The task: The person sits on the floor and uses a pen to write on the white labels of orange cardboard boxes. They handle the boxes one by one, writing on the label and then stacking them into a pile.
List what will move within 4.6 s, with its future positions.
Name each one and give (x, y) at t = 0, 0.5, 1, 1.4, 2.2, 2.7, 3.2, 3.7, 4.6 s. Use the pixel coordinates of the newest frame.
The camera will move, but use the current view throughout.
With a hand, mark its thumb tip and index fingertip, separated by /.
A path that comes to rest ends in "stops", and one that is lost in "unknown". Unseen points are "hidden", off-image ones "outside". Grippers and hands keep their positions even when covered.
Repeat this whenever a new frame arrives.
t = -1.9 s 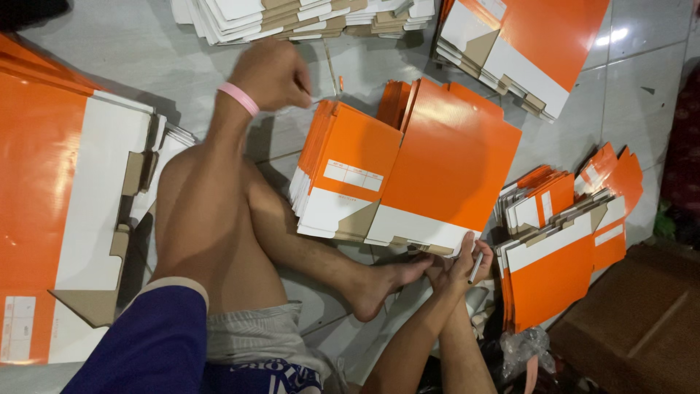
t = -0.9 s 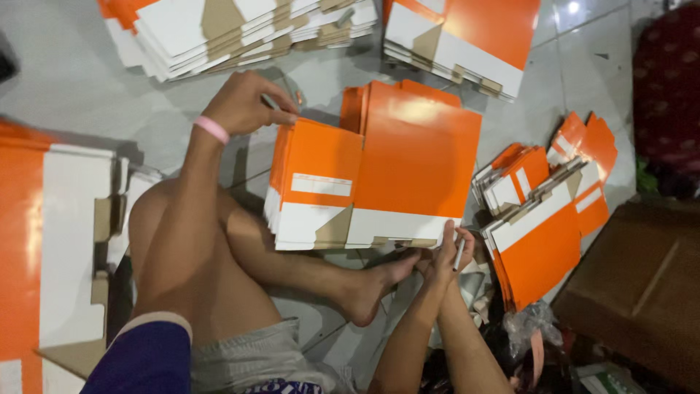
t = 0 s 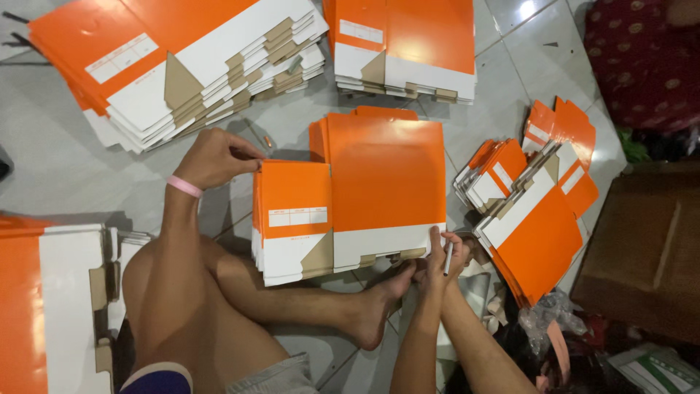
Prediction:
silver pen: (448, 258) (447, 258) (446, 257) (446, 257) (445, 252) (443, 252) (443, 251) (446, 253) (416, 260)
flat orange and white box: (357, 199) (358, 199) (355, 198) (353, 201) (354, 197) (353, 198) (351, 198) (351, 198) (368, 215)
left hand: (255, 166)/(261, 157) (257, 163)/(264, 149) (255, 171)/(267, 152) (250, 166)/(259, 154) (256, 167)/(264, 155) (257, 165)/(267, 152) (257, 162)/(267, 154) (243, 150)/(237, 130) (284, 200)/(287, 176)
right hand: (435, 230)/(441, 237) (436, 231)/(440, 238) (433, 233)/(439, 239) (430, 233)/(437, 236) (433, 230)/(438, 232) (431, 229)/(435, 232) (430, 228)/(435, 231) (433, 229)/(440, 230) (408, 230)/(405, 215)

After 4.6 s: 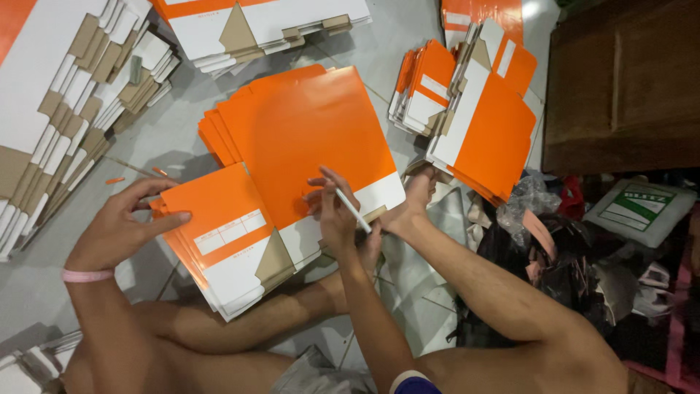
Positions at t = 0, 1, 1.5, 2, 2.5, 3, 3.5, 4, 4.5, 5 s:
silver pen: (351, 209) (349, 197) (296, 238) (286, 241) (278, 241) (283, 238) (282, 238) (287, 234) stops
flat orange and white box: (287, 188) (280, 185) (265, 186) (256, 184) stops
left hand: (185, 217)/(180, 190) (188, 234)/(195, 200) (189, 230)/(189, 195) stops
right hand: (329, 184)/(323, 170) (316, 184)/(323, 181) (253, 228)/(263, 231) (244, 230)/(258, 237) (237, 233)/(252, 240) (242, 230)/(257, 238) (244, 230)/(256, 239) (247, 228)/(260, 237) stops

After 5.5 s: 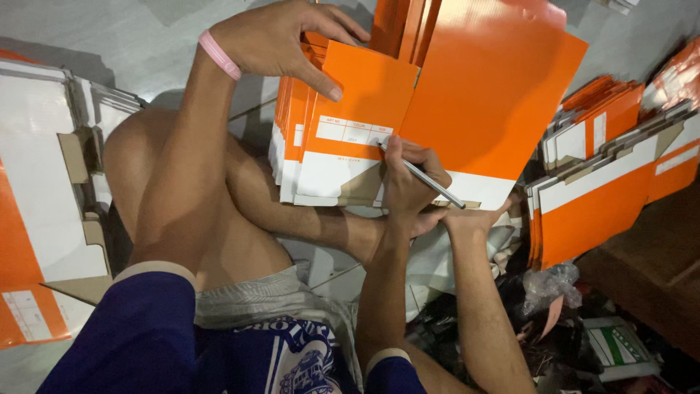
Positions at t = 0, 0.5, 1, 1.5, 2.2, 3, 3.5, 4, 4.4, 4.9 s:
silver pen: (423, 176) (423, 176) (422, 177) (495, 232) (479, 247) (463, 263) (409, 213) hidden hidden hidden
flat orange and white box: (437, 107) (435, 107) (434, 109) (489, 108) (501, 135) (494, 117) (516, 138) stops
flat orange and white box: hidden hidden hidden (357, 125) (357, 125) (357, 125) (371, 59) (431, 149) stops
left hand: (336, 98)/(355, 54) (335, 98)/(356, 54) (334, 102)/(355, 55) (396, 85)/(410, 46) (408, 134)/(427, 91) (415, 108)/(438, 47) outside (305, 139)/(286, 74) (383, 263)/(388, 233) (415, 255)/(423, 231)
right hand: (396, 137)/(398, 156) (398, 138)/(398, 157) (399, 141)/(398, 159) (491, 198)/(485, 213) (488, 194)/(482, 188) (472, 229)/(467, 222) (435, 189)/(461, 167) (516, 188)/(504, 162) (503, 191)/(495, 159) (502, 198)/(480, 165)

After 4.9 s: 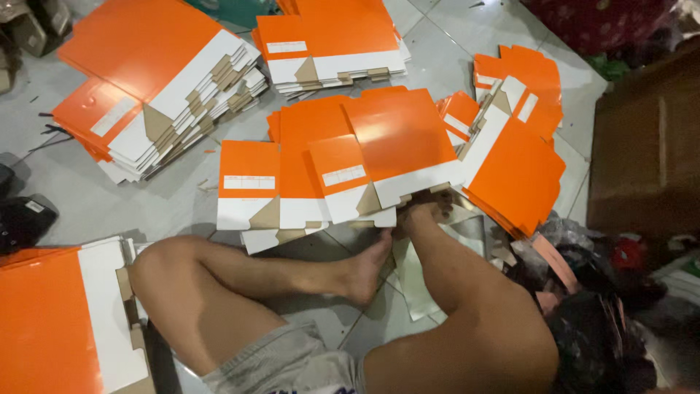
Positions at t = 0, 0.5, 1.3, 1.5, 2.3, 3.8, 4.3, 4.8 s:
silver pen: hidden hidden hidden hidden hidden (374, 206) (332, 205) (309, 199)
flat orange and white box: (296, 169) (296, 169) (296, 169) (296, 169) (296, 169) (314, 151) (308, 151) (296, 151)
left hand: (357, 239)/(354, 222) (379, 230)/(376, 215) (382, 233)/(380, 219) (382, 234)/(380, 220) (386, 242)/(386, 228) (280, 134)/(270, 136) (279, 138)/(267, 148) (277, 137)/(265, 149)
right hand: (443, 195)/(418, 187) (407, 193)/(424, 166) (441, 176)/(417, 170) (444, 187)/(421, 182) (440, 170)/(419, 165) (434, 158)/(400, 171) (309, 191)/(315, 192) (279, 188)/(287, 192)

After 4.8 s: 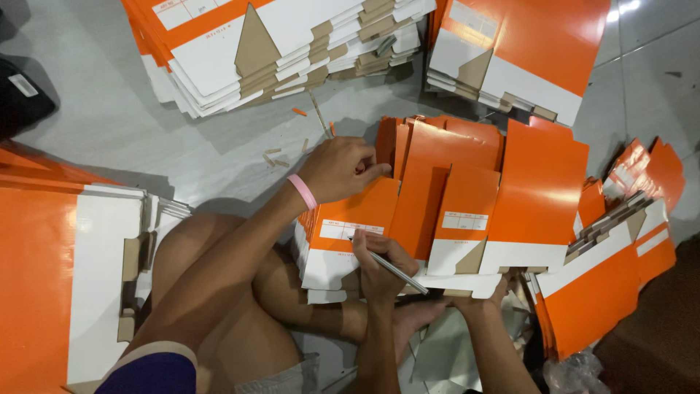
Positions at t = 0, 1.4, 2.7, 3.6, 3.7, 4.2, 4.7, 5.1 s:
silver pen: (390, 267) (399, 266) (400, 266) (414, 269) (416, 268) (415, 269) (437, 293) (451, 307)
flat orange and white box: (409, 214) (409, 212) (410, 213) (409, 215) (408, 215) (409, 214) (416, 212) (477, 237)
left hand: (388, 172)/(362, 172) (385, 169)/(363, 172) (384, 169)/(363, 172) (382, 170)/(361, 174) (382, 170)/(361, 174) (380, 173)/(360, 173) (350, 188)/(357, 168) (403, 212)/(409, 196)
right hand: (360, 233)/(366, 240) (366, 232)/(369, 241) (367, 232)/(371, 244) (388, 235)/(387, 247) (389, 236)/(389, 247) (389, 235)/(389, 248) (409, 261)/(414, 280) (424, 268)/(426, 285)

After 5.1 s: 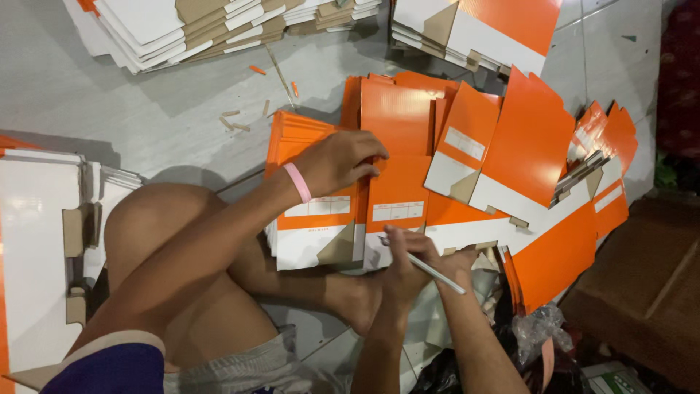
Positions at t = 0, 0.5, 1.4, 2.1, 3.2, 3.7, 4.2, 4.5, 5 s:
silver pen: (424, 267) (367, 235) (365, 231) (369, 230) (371, 231) (393, 230) (389, 230) stops
left hand: (375, 174)/(380, 157) (366, 168)/(368, 146) (366, 170)/(373, 161) (365, 170)/(373, 159) (365, 169)/(373, 160) (367, 169)/(374, 157) (366, 168)/(375, 154) stops
right hand: (397, 231)/(399, 247) (331, 206)/(338, 215) (330, 204)/(337, 212) (334, 202)/(340, 213) (337, 202)/(343, 213) (363, 201)/(365, 215) (357, 202)/(362, 215) stops

